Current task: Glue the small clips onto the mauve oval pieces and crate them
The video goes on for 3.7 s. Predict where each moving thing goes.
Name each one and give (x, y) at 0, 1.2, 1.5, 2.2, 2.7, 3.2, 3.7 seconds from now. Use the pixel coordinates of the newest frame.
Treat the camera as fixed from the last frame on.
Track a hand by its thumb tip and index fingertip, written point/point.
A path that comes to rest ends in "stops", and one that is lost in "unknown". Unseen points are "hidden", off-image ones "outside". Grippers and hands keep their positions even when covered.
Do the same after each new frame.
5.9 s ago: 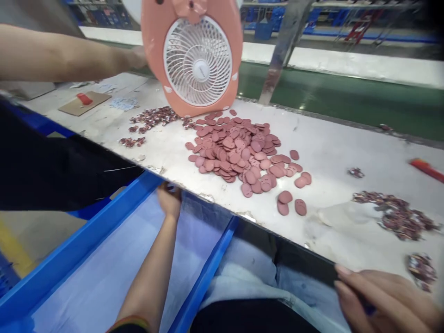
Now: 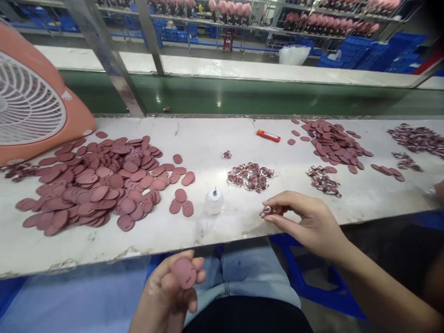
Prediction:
mauve oval piece: (183, 273) (204, 292) (205, 292) (198, 311) (196, 306) (189, 304) (186, 302)
small brown and white clip: (268, 212) (213, 291) (212, 295) outside (200, 328) (194, 308) (192, 306)
left hand: (184, 266)/(193, 255) (196, 281)/(213, 303) (200, 279)/(215, 299) (192, 332)/(213, 312) (187, 309)/(206, 306) (184, 290)/(204, 292) (163, 292)/(205, 302)
right hand: (268, 216)/(264, 210) (221, 292)/(204, 297) (221, 298)/(212, 306) outside (211, 324)/(180, 332) (210, 322)/(182, 295) (202, 309)/(179, 306)

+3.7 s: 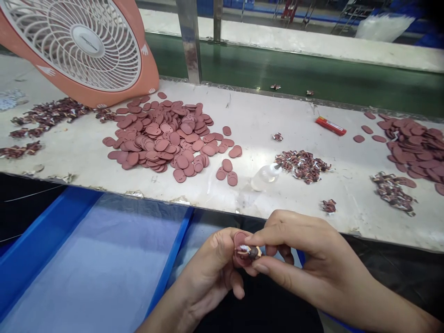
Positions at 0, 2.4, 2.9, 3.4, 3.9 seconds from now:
clear glue bottle with needle tip: (266, 177) (266, 177) (274, 180) (259, 229) (256, 245)
mauve oval piece: (180, 175) (180, 175) (180, 175) (219, 233) (234, 250)
left hand: (225, 232)/(255, 254) (127, 203)/(113, 195) (199, 221)/(202, 208) (212, 238)/(216, 239) (217, 270)/(229, 263)

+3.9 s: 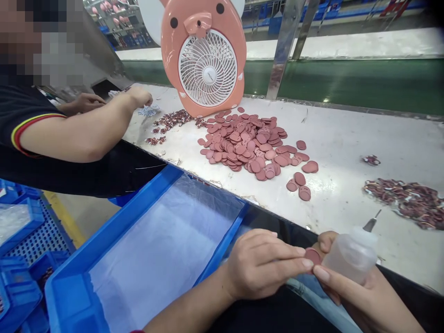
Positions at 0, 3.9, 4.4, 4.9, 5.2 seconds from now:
clear glue bottle with needle tip: (350, 259) outside (366, 202) stops
mauve oval piece: (312, 257) hidden hidden hidden (353, 258)
small brown and white clip: outside outside outside outside (428, 279)
right hand: (311, 259)/(320, 253) outside/(409, 224) (386, 223)/(401, 202) outside (429, 280)/(419, 266)

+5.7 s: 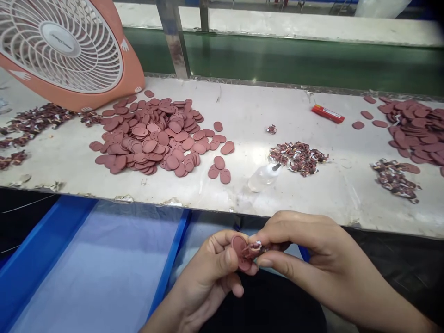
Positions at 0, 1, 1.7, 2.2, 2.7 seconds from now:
mauve oval piece: (241, 251) (238, 275) (233, 285) (227, 248) (223, 249)
small brown and white clip: (255, 249) (257, 311) (248, 316) (239, 260) (235, 255)
left hand: (235, 250)/(242, 265) (242, 298)/(240, 261) (243, 327)/(231, 270) (226, 255)/(234, 247) (218, 251)/(232, 244)
right hand: (257, 258)/(254, 257) (256, 310)/(243, 312) unknown

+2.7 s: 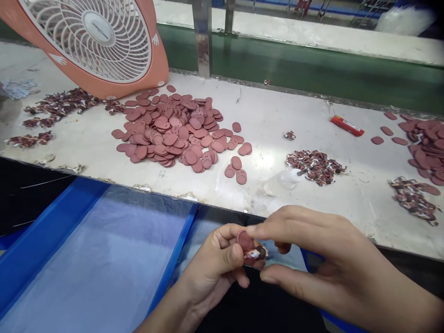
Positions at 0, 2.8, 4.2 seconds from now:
clear glue bottle with needle tip: (281, 182) (281, 182) (283, 222)
mauve oval piece: (241, 177) (241, 177) (244, 247)
left hand: (243, 247)/(252, 243) (151, 187)/(147, 188) (262, 268)/(252, 230)

